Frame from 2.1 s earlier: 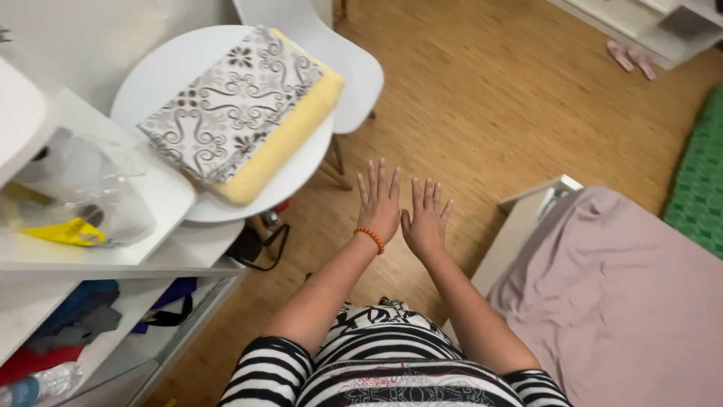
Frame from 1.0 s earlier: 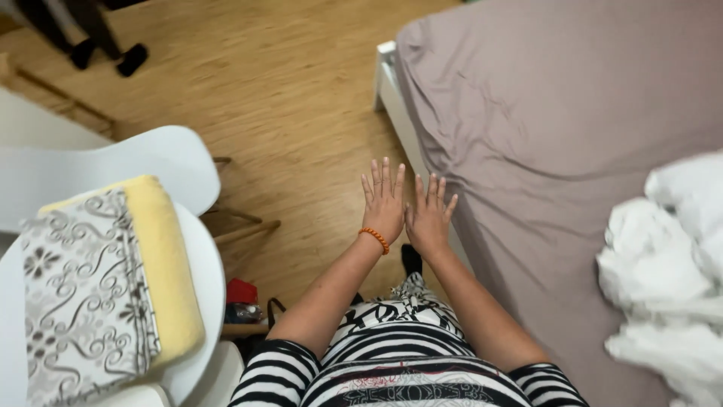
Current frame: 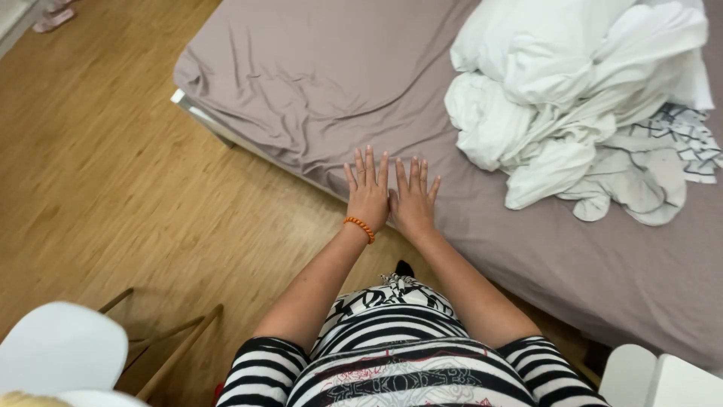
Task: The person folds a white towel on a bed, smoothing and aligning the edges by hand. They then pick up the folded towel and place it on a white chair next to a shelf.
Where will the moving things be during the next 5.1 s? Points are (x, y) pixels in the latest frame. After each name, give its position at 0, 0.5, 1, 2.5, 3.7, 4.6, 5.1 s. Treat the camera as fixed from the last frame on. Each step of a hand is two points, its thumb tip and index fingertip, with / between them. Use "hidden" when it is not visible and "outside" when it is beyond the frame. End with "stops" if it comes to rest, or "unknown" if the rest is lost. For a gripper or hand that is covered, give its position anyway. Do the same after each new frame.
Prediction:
off-white towel: (633, 179) (633, 179) (633, 179) (633, 179) (646, 152) (612, 159) (498, 122)
left hand: (385, 192)/(383, 153) (477, 177)/(492, 140) (500, 166)/(529, 131) (611, 184)/(649, 165) (605, 185)/(624, 157) (627, 146)/(637, 141) (511, 53)/(512, 59)
right hand: (392, 192)/(400, 160) (480, 179)/(501, 152) (501, 167)/(530, 149) (608, 187)/(640, 174) (621, 171)/(617, 169) (614, 156)/(651, 143) (529, 144)/(522, 140)

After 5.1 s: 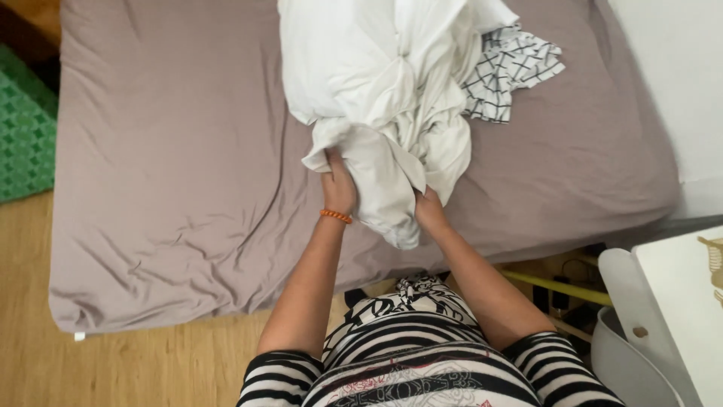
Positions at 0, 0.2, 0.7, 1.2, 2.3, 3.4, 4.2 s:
off-white towel: (375, 175) (321, 195) (275, 212) (281, 225) (264, 225) (238, 184) (245, 174)
left hand: (331, 148)/(339, 140) (260, 172)/(269, 166) (268, 222)/(261, 202) (304, 249)/(295, 235) (289, 256)/(280, 251) (231, 183)/(236, 179) (176, 167)/(195, 163)
right hand: (414, 186)/(405, 180) (380, 184)/(373, 181) (305, 213)/(301, 189) (314, 234)/(305, 225) (303, 246)/(299, 240) (264, 201)/(264, 179) (299, 137)/(290, 144)

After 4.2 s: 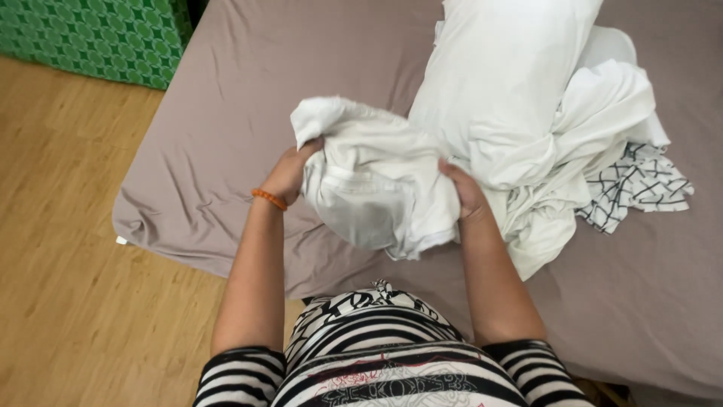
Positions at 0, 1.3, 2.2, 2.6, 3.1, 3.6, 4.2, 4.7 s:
off-white towel: (378, 175) (327, 184) (320, 181) (330, 164) (346, 129) (334, 128) (343, 136) (347, 137)
left hand: (319, 139)/(330, 140) (330, 217)/(328, 199) (319, 213)/(313, 208) (334, 176)/(343, 163) (329, 170)/(328, 158) (337, 122)/(344, 132) (319, 109)/(324, 114) (264, 66)/(283, 78)
right hand: (439, 163)/(420, 162) (351, 254)/(342, 240) (323, 222)/(314, 209) (339, 193)/(334, 181) (370, 115)/(367, 101) (337, 150)/(348, 130) (386, 127)/(388, 123) (402, 153)/(406, 149)

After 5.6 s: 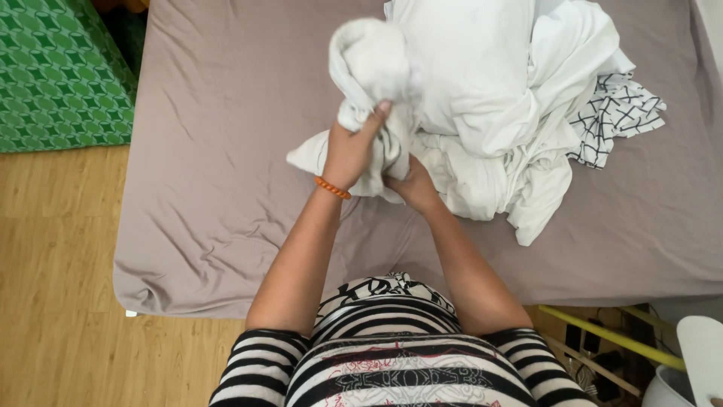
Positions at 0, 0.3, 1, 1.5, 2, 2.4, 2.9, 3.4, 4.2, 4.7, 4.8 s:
off-white towel: (371, 107) (353, 102) (368, 139) (360, 167) (359, 169) (361, 168) (358, 168) (345, 164) (340, 163) (353, 152) (355, 153)
left hand: (390, 110)/(385, 109) (334, 68)/(337, 65) (371, 185)/(371, 149) (336, 138)/(354, 148) (344, 143)/(352, 146) (360, 149)/(368, 148) (352, 147)/(359, 146) (315, 138)/(323, 131) (307, 142)/(333, 136) (368, 164)/(359, 144) (367, 163)/(359, 146)
right hand: (380, 177)/(390, 149) (391, 179)/(397, 177) (413, 134)/(399, 127) (390, 156)/(384, 145) (382, 175)/(380, 167) (376, 171)/(379, 167) (371, 166)/(373, 162) (381, 165)/(384, 163) (370, 167)/(370, 154) (367, 172)/(370, 169) (368, 173)/(371, 170)

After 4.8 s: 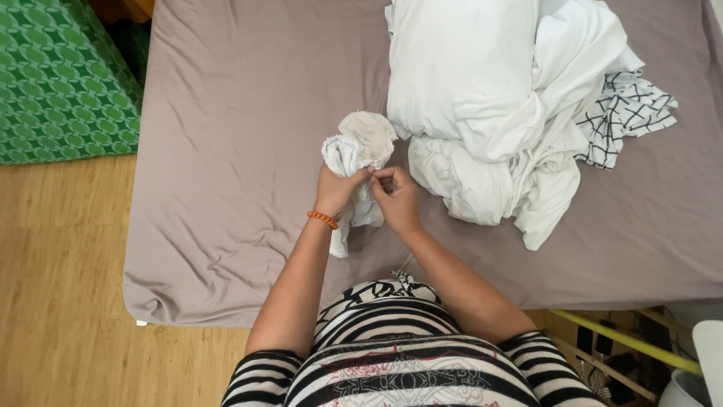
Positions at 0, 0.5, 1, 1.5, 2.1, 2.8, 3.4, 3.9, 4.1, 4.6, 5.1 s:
off-white towel: (358, 161) (357, 157) (357, 162) (362, 166) (362, 166) (364, 173) (362, 192) (368, 188) (372, 190) (377, 205) (383, 208)
left hand: (371, 170)/(362, 153) (374, 165)/(368, 157) (370, 170)/(364, 161) (377, 178)/(369, 164) (365, 177)/(363, 164) (372, 192)/(355, 162) (332, 179)/(289, 163) (351, 179)/(342, 174) (347, 173)/(352, 170) (347, 177)/(342, 183) (371, 166)/(384, 173)
right hand: (372, 180)/(375, 177) (372, 179)/(374, 179) (378, 177)/(381, 175) (387, 172)/(386, 172) (382, 178)/(391, 175) (401, 174)/(406, 170) (389, 189)/(387, 183) (406, 169)/(399, 168) (412, 172)/(404, 167) (422, 179)/(425, 167) (390, 188)/(398, 177)

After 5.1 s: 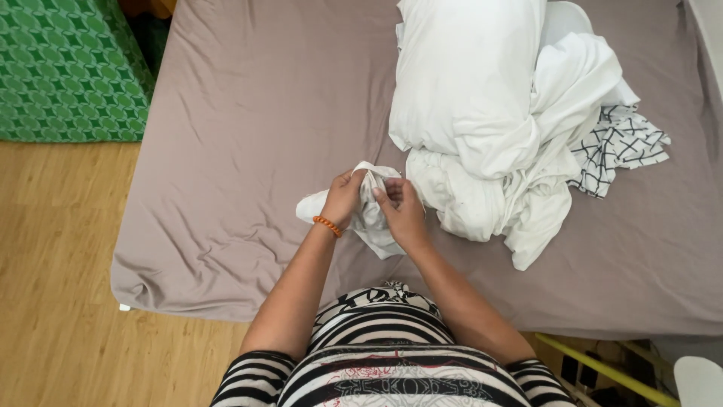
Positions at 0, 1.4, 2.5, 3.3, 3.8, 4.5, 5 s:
off-white towel: (371, 209) (370, 200) (367, 182) (354, 192) (350, 197) (359, 198) (363, 201)
left hand: (362, 169)/(374, 177) (356, 169)/(362, 161) (311, 172)/(317, 161) (334, 154)/(364, 165) (356, 181)/(363, 169) (343, 178)/(356, 177) (350, 185)/(362, 189)
right hand: (378, 190)/(387, 181) (392, 191)/(391, 185) (442, 142)/(425, 142) (364, 200)/(363, 189) (364, 197)/(368, 190) (392, 181)/(394, 186) (400, 181)/(402, 184)

